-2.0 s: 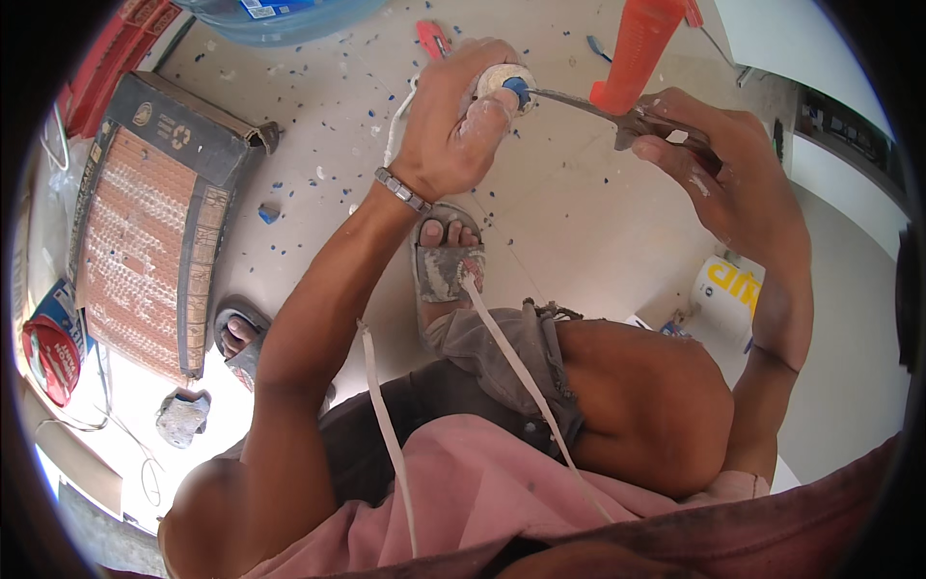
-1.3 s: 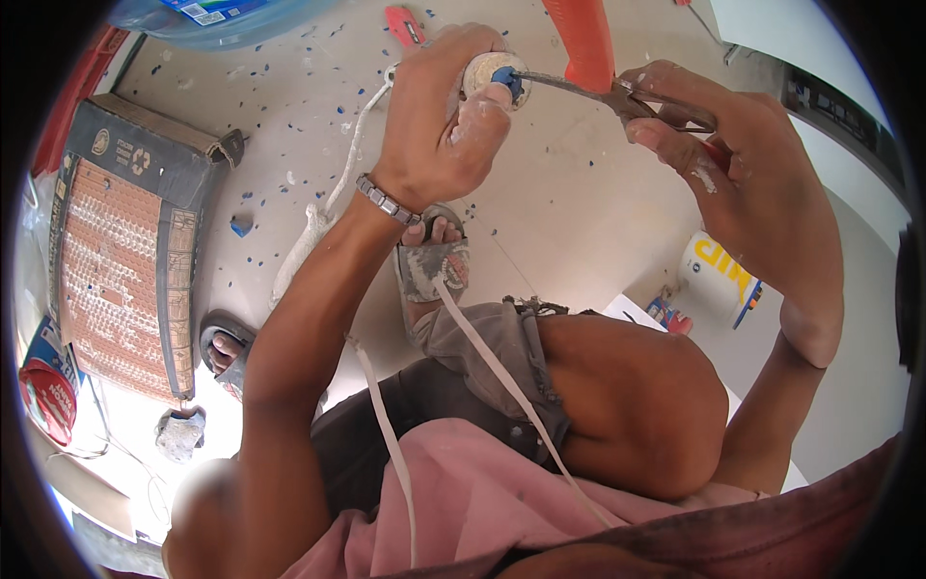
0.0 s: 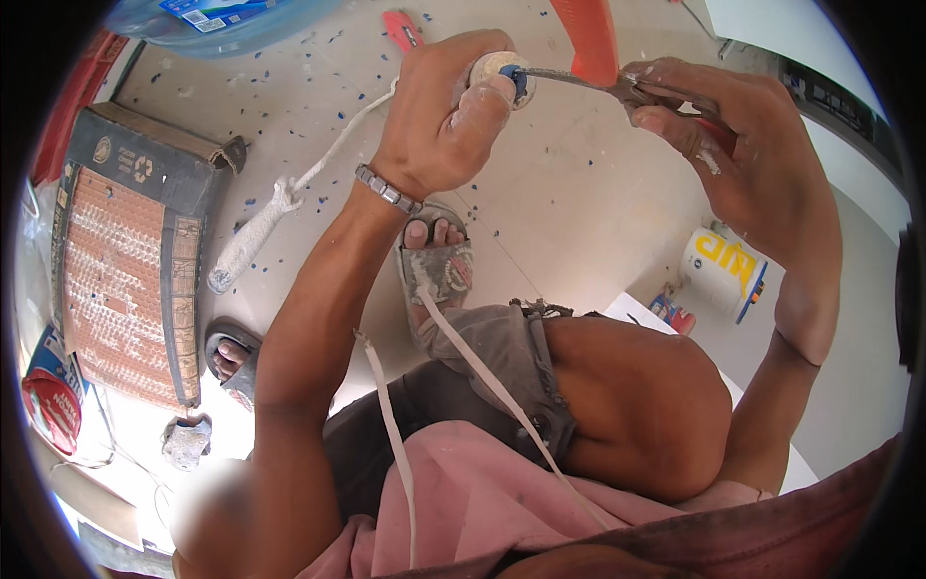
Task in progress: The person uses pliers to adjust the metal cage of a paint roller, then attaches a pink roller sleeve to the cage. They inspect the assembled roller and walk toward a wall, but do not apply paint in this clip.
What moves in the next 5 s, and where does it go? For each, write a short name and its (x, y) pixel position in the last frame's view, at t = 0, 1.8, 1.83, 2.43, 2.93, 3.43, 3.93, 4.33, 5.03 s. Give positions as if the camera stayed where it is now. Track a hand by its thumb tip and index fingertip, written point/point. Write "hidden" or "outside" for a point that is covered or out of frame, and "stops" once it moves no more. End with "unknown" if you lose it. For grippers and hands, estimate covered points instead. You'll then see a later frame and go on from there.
paint roller frame with wire cage: (501, 80) (499, 67) (501, 66) (476, 75) (501, 89) (511, 106) (460, 52) (469, 54) (460, 50)
orange-handled metal snips: (625, 90) (611, 83) (610, 82) (587, 65) (619, 91) (603, 98) (610, 60) (600, 64) (585, 50)
left hand: (503, 87)/(498, 90) (522, 79)/(500, 66) (524, 76)/(503, 62) (497, 82)/(494, 65) (520, 98)/(511, 81) (524, 118)/(518, 86) (460, 99)/(471, 41) (456, 89)/(475, 41) (474, 90)/(467, 35)
right hand: (657, 121)/(651, 76) (647, 128)/(633, 63) (651, 127)/(632, 60) (658, 99)/(614, 31) (663, 128)/(637, 62) (653, 124)/(622, 53) (642, 108)/(618, 33) (626, 111)/(596, 29) (636, 85)/(597, 11)

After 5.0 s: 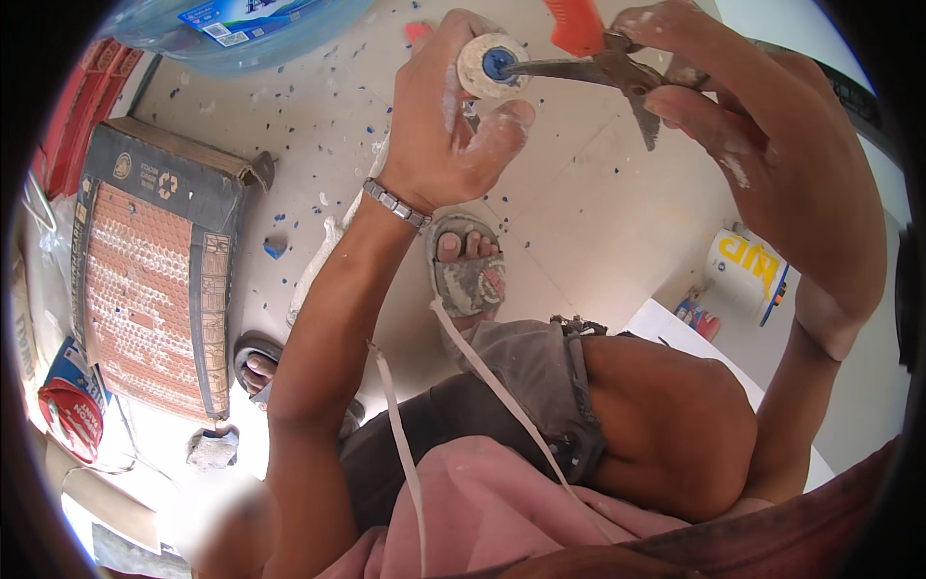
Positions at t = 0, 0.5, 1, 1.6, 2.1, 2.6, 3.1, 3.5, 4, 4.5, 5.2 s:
paint roller frame with wire cage: (492, 65) (519, 85) (525, 90) (518, 89) (513, 82) (520, 86) (536, 73) (511, 47) (514, 53) (485, 32) (496, 37)
orange-handled metal snips: (622, 69) (651, 88) (671, 94) (702, 37) (645, 106) (646, 87) (620, 59) (659, 62) (648, 58) (595, 22) (621, 41)
left hand: (509, 107)/(497, 50) (550, 100)/(512, 77) (542, 99)/(517, 79) (538, 98)/(507, 82) (546, 99)/(507, 74) (512, 104)/(516, 91) (547, 97)/(542, 57) (533, 62)/(517, 45) (520, 68)/(514, 49) (487, 58)/(484, 28) (484, 76)/(497, 21)
right hand: (670, 103)/(634, 31) (694, 123)/(671, 54) (703, 133)/(690, 70) (706, 106)/(704, 47) (678, 136)/(672, 78) (684, 118)/(665, 48) (682, 120)/(659, 57) (691, 85)/(672, 44) (675, 75)/(654, 36) (649, 76)/(621, 30) (671, 71)/(644, 12)

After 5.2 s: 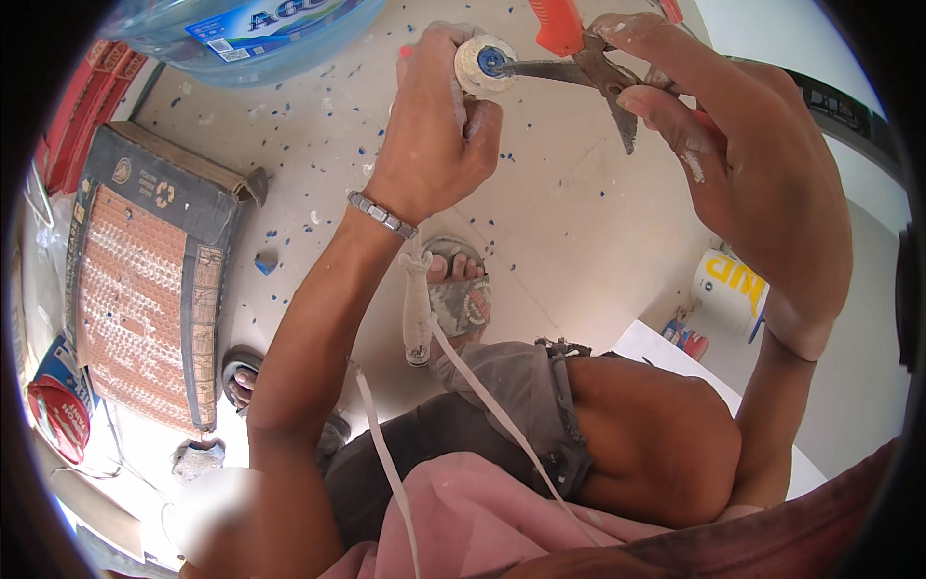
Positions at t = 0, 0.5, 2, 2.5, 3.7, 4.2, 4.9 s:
paint roller frame with wire cage: (485, 65) (461, 64) (511, 122) (484, 85) (506, 111) (498, 86) (511, 100)
orange-handled metal snips: (600, 69) (550, 61) (633, 107) (601, 95) (611, 116) (612, 106) (603, 109)
left hand: (472, 104)/(486, 50) (492, 106)/(475, 53) (525, 149)/(512, 110) (506, 102)/(504, 83) (515, 144)/(504, 99) (478, 121)/(499, 71) (502, 123)/(517, 87)
right hand: (648, 97)/(623, 40) (652, 98)/(578, 23) (671, 125)/(644, 63) (646, 146)/(623, 81) (634, 153)/(610, 81) (653, 147)/(634, 77) (673, 154)/(637, 91)

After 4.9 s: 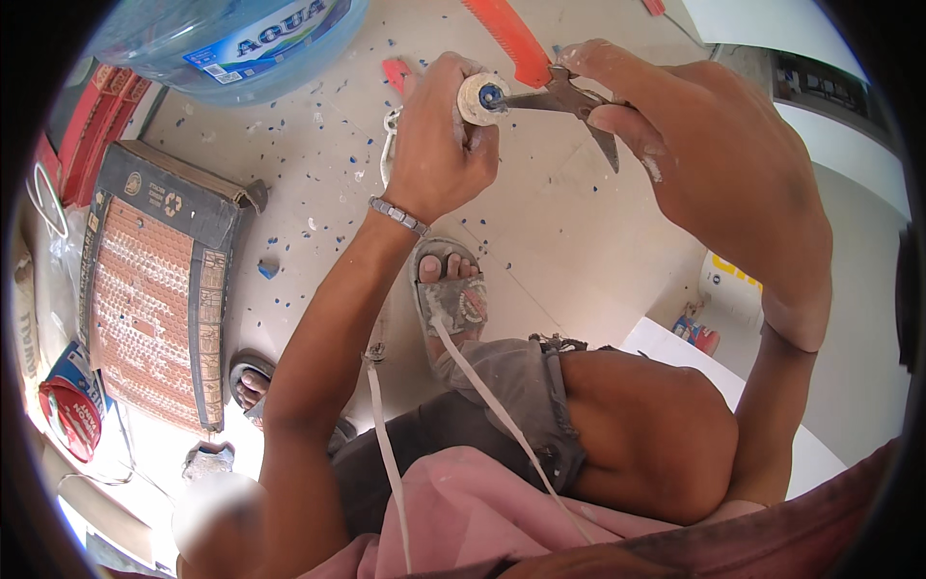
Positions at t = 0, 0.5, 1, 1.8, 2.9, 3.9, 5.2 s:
paint roller frame with wire cage: (483, 98) (500, 122) (507, 116) (465, 105) (460, 89) (470, 90) (414, 89)
orange-handled metal snips: (570, 97) (593, 109) (552, 98) (585, 84) (512, 111) (492, 137) (492, 137)
left hand: (478, 121)/(487, 85) (493, 135)/(499, 108) (499, 133)/(506, 103) (469, 123)/(464, 90) (462, 117)/(454, 74) (473, 113)/(471, 78) outside
right hand: (635, 127)/(589, 70) (639, 129)/(602, 69) (648, 132)/(578, 85) (614, 102)/(597, 72) (510, 119)/(513, 110) (492, 71)/(484, 63) (464, 252)/(482, 289)

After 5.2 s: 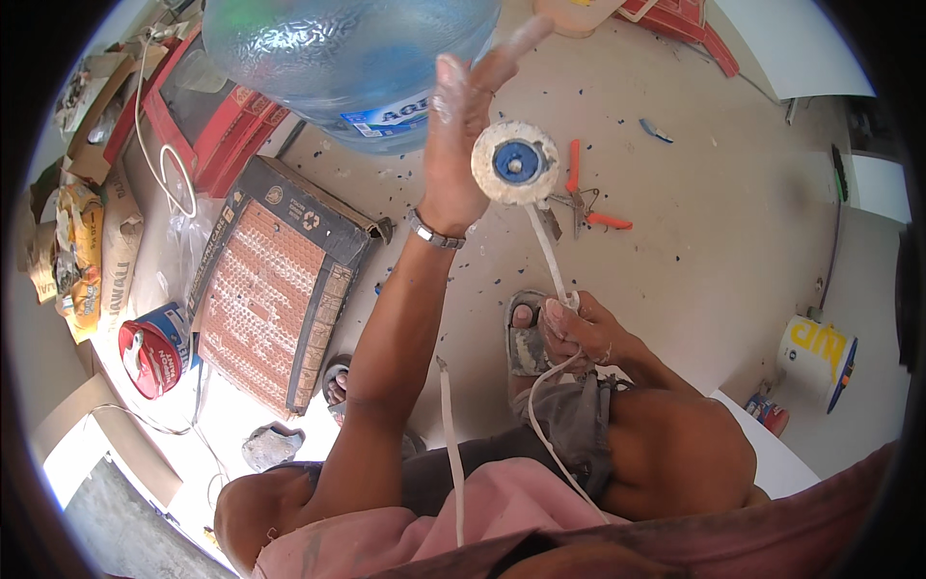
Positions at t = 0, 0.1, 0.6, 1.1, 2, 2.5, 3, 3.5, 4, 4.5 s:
paint roller frame with wire cage: (515, 164) (543, 146) (557, 125) (522, 112) (514, 175) (496, 196) (486, 180) (469, 251) (482, 195) (493, 169)
left hand: (439, 70)/(533, 35) (478, 87)/(553, 54) (464, 125)/(519, 54) (478, 128)/(529, 97) (549, 181)/(524, 149) (529, 154)/(543, 168) (511, 165)/(477, 147) (513, 132)/(555, 147) (513, 117)/(529, 108) (470, 111)/(530, 130)
right hand: (548, 300)/(561, 334) (548, 297)/(560, 334) (530, 297)/(546, 326) (553, 282)/(562, 313) (633, 279)/(650, 271) (635, 257)/(651, 254) (639, 241)/(664, 243) (649, 251)/(666, 245) (668, 231)/(687, 221) (651, 239)/(661, 252)

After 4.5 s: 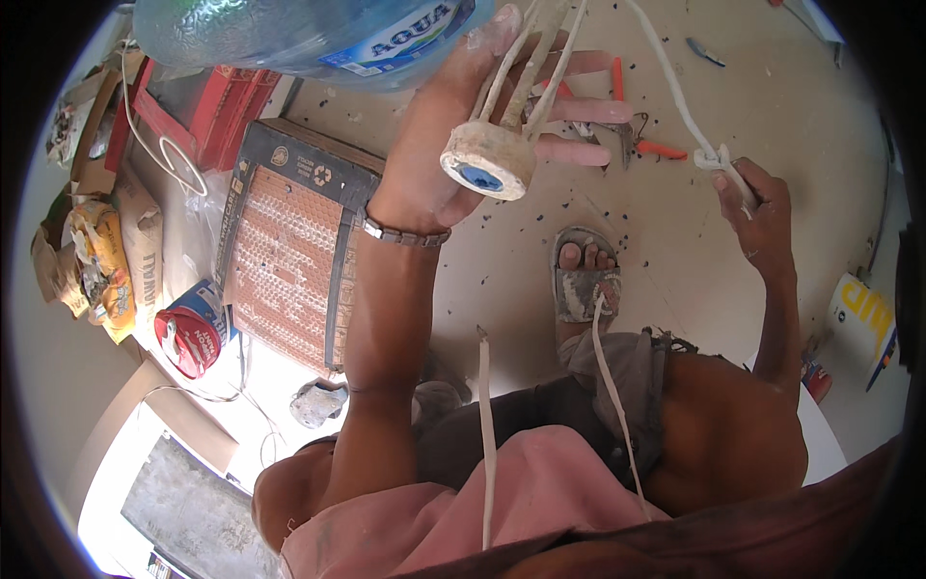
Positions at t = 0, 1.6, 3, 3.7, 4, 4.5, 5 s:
paint roller frame with wire cage: (518, 94) (570, 107) (516, 65) (535, 46) (569, 34) outside (457, 170)
left hand: (473, 27)/(557, 44) (592, 145)/(508, 13) (468, 122)/(512, 30) (537, 85)/(459, 31) (560, 138)/(472, 20) (583, 75)/(465, 16) (315, 53)/outside
right hand: (711, 177)/(721, 192) (703, 239)/(706, 239) (679, 210)/(690, 228) (664, 213)/(671, 225) (671, 222)/(672, 228) (648, 204)/(652, 211) (650, 288)/(633, 289)

